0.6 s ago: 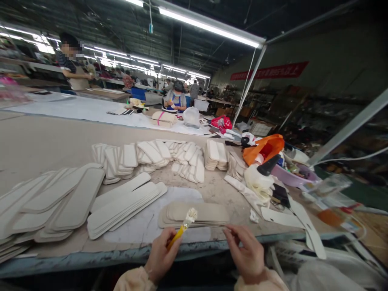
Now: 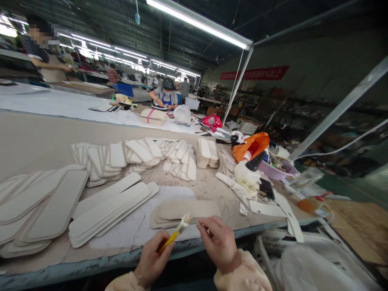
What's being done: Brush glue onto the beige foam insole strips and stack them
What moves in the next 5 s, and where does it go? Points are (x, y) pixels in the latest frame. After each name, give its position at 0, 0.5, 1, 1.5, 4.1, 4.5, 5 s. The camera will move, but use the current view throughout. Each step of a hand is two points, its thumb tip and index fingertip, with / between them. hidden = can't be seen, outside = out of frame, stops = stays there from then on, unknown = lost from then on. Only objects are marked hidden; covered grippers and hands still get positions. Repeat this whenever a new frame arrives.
yellow-handled glue brush: (175, 234) (177, 237) (179, 239) (180, 240) hidden (179, 241) (182, 243)
right hand: (201, 226)/(196, 224) (199, 228)/(194, 228) (201, 230)/(197, 231) (202, 231)/(198, 231) (250, 208)/(253, 208) (220, 233)/(216, 229) (207, 233)/(200, 231)

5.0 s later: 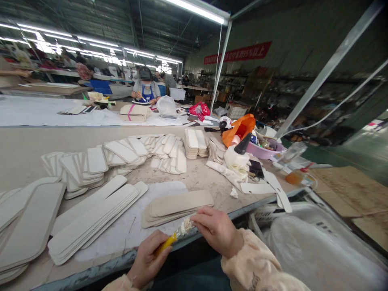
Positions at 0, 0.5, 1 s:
right hand: (196, 224)/(189, 224) (196, 225)/(194, 230) (200, 223)/(198, 227)

